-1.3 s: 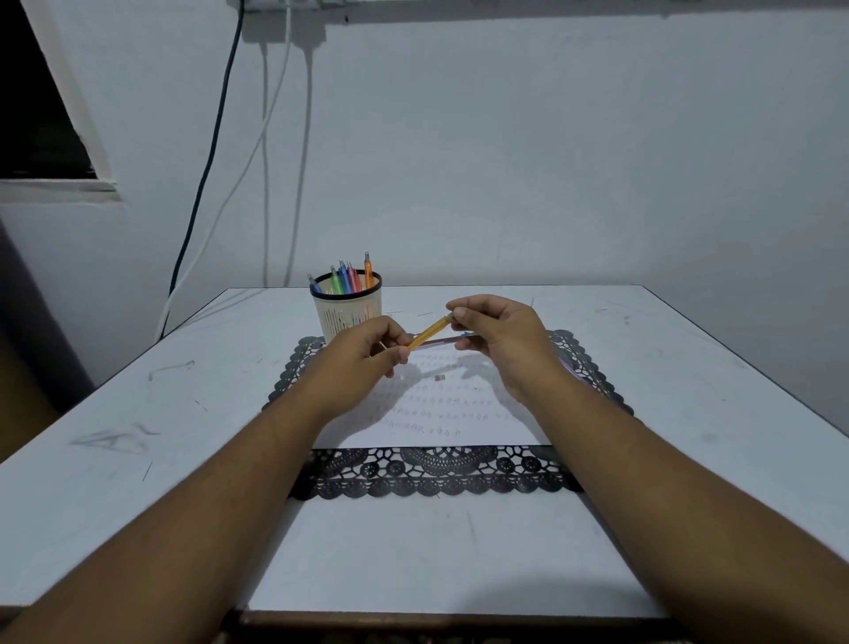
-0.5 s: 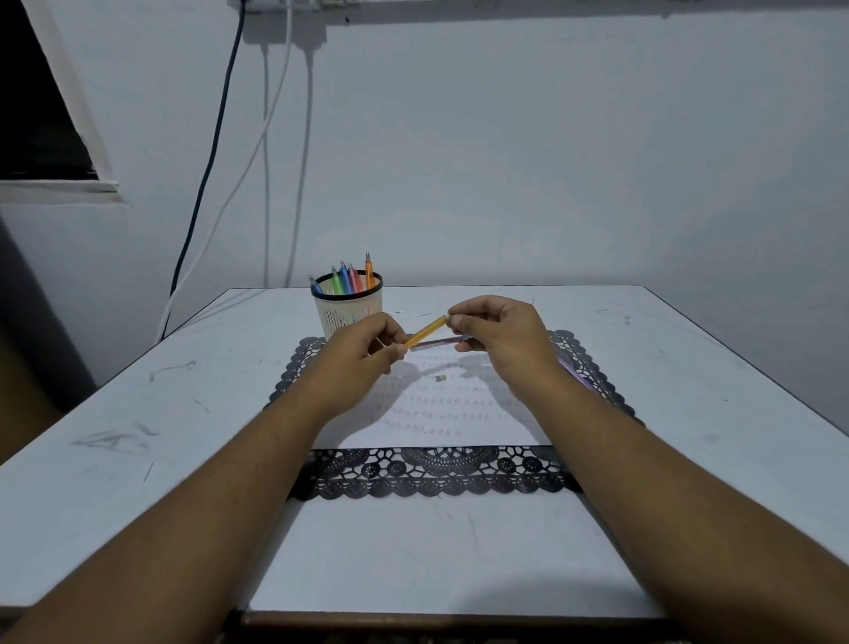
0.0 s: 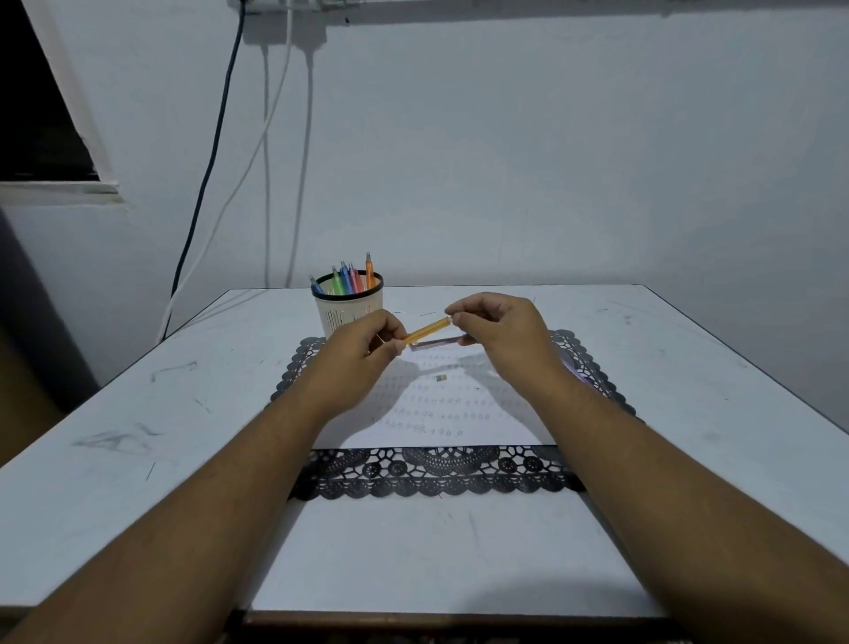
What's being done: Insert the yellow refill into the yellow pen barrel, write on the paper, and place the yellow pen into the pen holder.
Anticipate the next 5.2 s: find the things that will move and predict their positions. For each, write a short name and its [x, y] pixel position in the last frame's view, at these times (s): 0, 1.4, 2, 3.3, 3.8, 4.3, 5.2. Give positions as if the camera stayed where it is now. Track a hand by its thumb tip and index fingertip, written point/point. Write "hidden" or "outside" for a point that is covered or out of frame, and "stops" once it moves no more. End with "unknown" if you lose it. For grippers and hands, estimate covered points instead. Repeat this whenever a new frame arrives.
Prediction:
yellow mechanical pen: [424, 332] [406, 357] [412, 354] [453, 348] stops
small yellowish pen cap: [440, 378] hidden [445, 347] [511, 283] [513, 289] [515, 284] [517, 280]
left hand: [402, 338]/[407, 343] [388, 356]/[390, 359] [395, 352]/[396, 354] [432, 370]/[431, 379] stops
right hand: [458, 315]/[449, 311] [443, 375]/[439, 379] [451, 343]/[444, 345] [514, 275]/[498, 304] [507, 286]/[507, 312] [508, 281]/[510, 309] [511, 280]/[510, 306]

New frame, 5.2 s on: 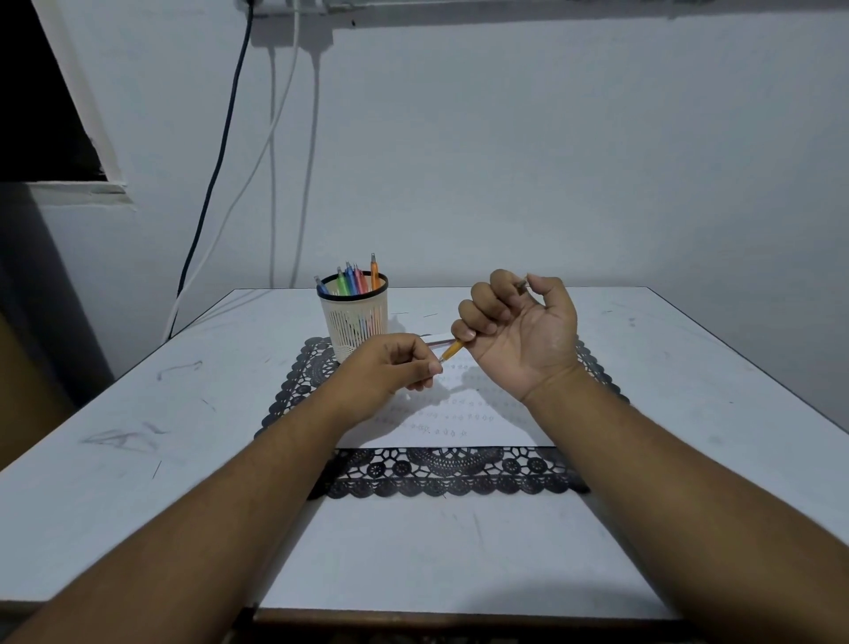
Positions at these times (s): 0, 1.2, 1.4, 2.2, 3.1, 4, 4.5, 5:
yellow mechanical pen: [456, 347] [457, 348] [457, 347] [477, 304] [529, 380] [519, 387] [539, 378] [531, 381]
small yellowish pen cap: [523, 281] [522, 284] [520, 285] [518, 274] [567, 342] [552, 350] [574, 341] [564, 344]
left hand: [437, 367]/[434, 375] [438, 368]/[436, 375] [437, 370]/[436, 377] [428, 345]/[427, 354] [445, 397]/[450, 373] stops
right hand: [517, 282]/[515, 308] [514, 284]/[516, 308] [517, 282]/[515, 309] [460, 298]/[449, 312] [489, 421]/[491, 416] [483, 429]/[488, 426] [496, 421]/[503, 418] [494, 424]/[499, 421]

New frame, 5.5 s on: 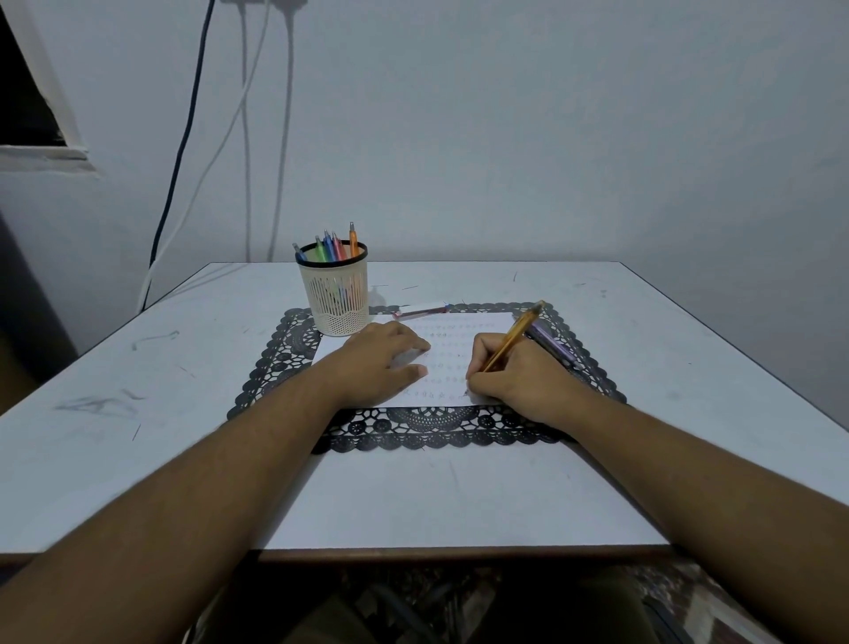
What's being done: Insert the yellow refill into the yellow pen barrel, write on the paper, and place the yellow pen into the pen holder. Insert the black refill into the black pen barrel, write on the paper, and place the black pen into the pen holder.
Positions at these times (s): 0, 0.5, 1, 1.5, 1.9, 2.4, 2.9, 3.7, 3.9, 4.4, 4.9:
yellow mechanical pen: [507, 344] [515, 342] [513, 342] [522, 339] [520, 342] [519, 342] [528, 332] [400, 212] [365, 194] [343, 245] [346, 246]
small yellowish pen cap: [539, 307] [548, 304] [544, 307] [557, 301] [552, 303] [548, 302] [569, 312] [421, 181] [385, 149] [361, 193] [340, 228]
left hand: [424, 363]/[430, 343] [424, 363]/[429, 343] [423, 364]/[429, 343] [423, 364]/[430, 344] [422, 364]/[429, 344] [423, 364]/[430, 344] [425, 362]/[431, 343] [343, 292]/[281, 238] [350, 300]/[290, 253] [349, 300]/[301, 257] [373, 284]/[356, 283]
right hand: [471, 384]/[477, 382] [476, 382]/[483, 379] [475, 383]/[481, 382] [482, 381]/[491, 379] [483, 384]/[492, 382] [481, 384]/[492, 383] [491, 349]/[488, 349] [418, 190]/[414, 187] [372, 176]/[375, 150] [347, 234]/[340, 215] [412, 307]/[429, 318]

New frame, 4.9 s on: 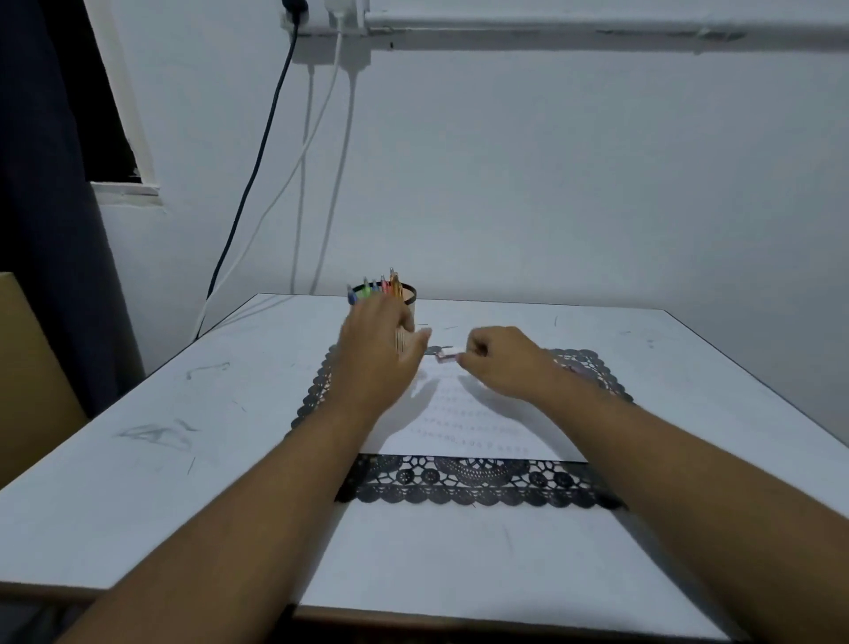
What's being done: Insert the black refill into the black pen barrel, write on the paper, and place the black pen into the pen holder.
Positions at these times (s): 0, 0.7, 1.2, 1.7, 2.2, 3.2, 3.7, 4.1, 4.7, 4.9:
black mechanical pen: hidden hidden hidden [567, 388] [458, 382] [449, 375] [449, 376] [439, 384] [427, 378] [424, 376]
small grey pen cap: hidden hidden hidden hidden hidden [481, 378] [489, 379] [489, 389] [482, 397] [482, 397]
left hand: [427, 330]/[410, 329] [440, 386]/[418, 408] [441, 387]/[419, 408] [442, 389]/[419, 408] [474, 388]/[470, 379] [453, 378]/[457, 372] [450, 379]/[456, 373] [442, 382]/[446, 384] [431, 380]/[434, 385] [426, 377]/[431, 382]
right hand: [460, 353]/[478, 365] [554, 355]/[563, 358] [579, 393]/[601, 392] [580, 406]/[591, 403] [471, 378]/[481, 399] [480, 381]/[478, 380] [487, 375]/[487, 380] [489, 384]/[486, 390] [490, 382]/[482, 383] [469, 393]/[470, 398]

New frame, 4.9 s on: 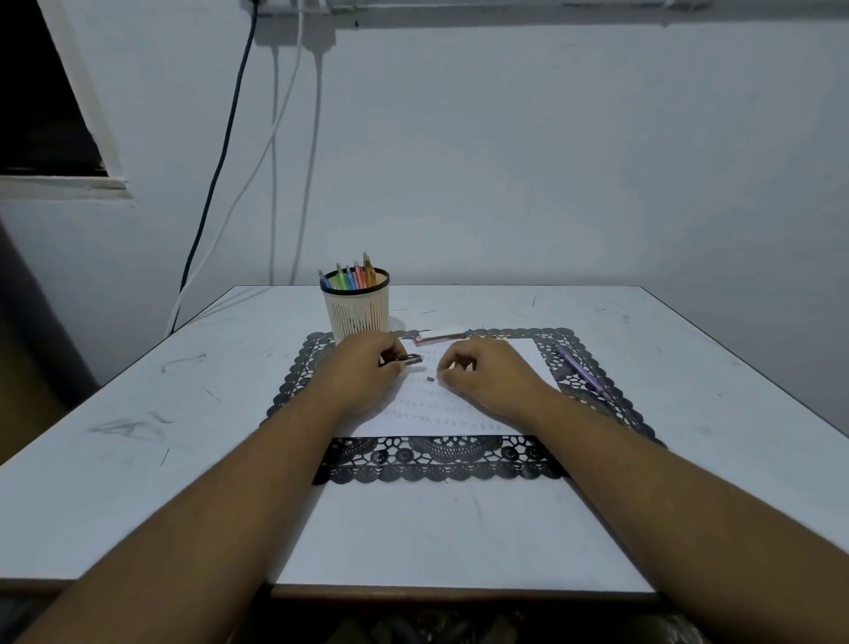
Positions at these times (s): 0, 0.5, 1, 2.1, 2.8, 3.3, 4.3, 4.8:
black mechanical pen: [398, 359] [399, 364] [415, 372] [439, 387] [435, 379] stops
red refill case: [440, 337] [440, 337] [440, 337] [440, 337] [440, 337] [436, 330] [426, 319] [430, 320]
left hand: [400, 359]/[405, 363] [403, 365]/[405, 368] [416, 373]/[421, 370] [428, 385]/[433, 379] [419, 381]/[425, 381] [421, 381]/[426, 377] [428, 338]/[425, 307] [430, 339]/[431, 322]
right hand: [442, 372]/[443, 377] [438, 371]/[437, 375] [457, 359]/[455, 360] [493, 361]/[480, 360] [472, 327]/[451, 328] [458, 325]/[452, 321] [446, 323]/[445, 309] [456, 304]/[448, 307]

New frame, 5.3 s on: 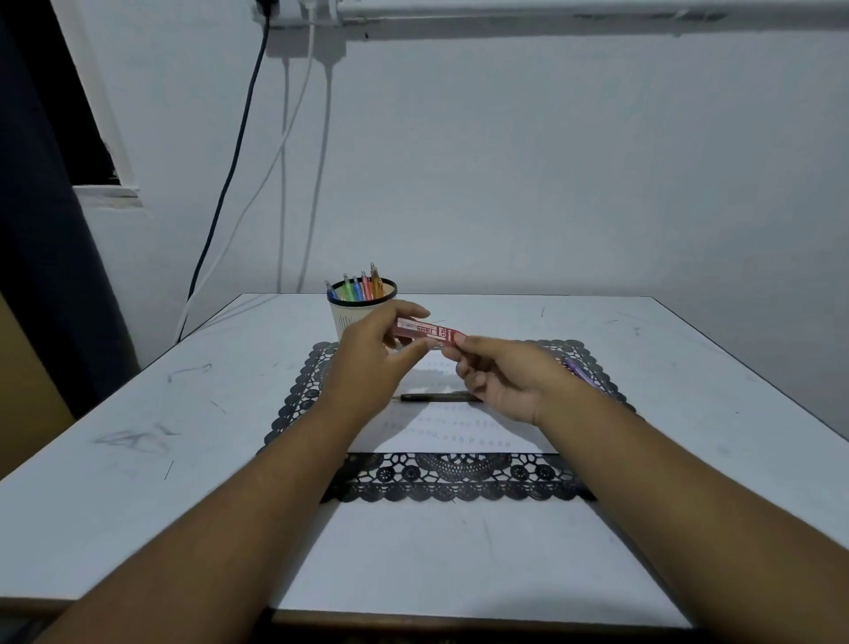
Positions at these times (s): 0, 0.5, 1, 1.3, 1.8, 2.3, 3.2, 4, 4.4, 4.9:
red refill case: [430, 332] [425, 326] [430, 331] [427, 325] [440, 344] [441, 345] [439, 345] [444, 349] stops
thin black refill: hidden hidden hidden hidden hidden hidden [458, 327] [463, 330] [460, 332] [473, 313]
left hand: [432, 338]/[429, 316] [430, 329]/[429, 314] [434, 333]/[435, 317] [430, 331]/[421, 315] [435, 369]/[434, 339] [438, 370]/[439, 337] [438, 368]/[440, 336] [441, 374]/[445, 340] stops
right hand: [453, 344]/[445, 347] [442, 351]/[436, 356] [441, 353]/[426, 353] [446, 347]/[440, 351] [464, 321]/[458, 324] [465, 325]/[466, 322] [465, 327]/[467, 323] [470, 327]/[473, 316] [470, 318]/[470, 314] [498, 293]/[502, 289]

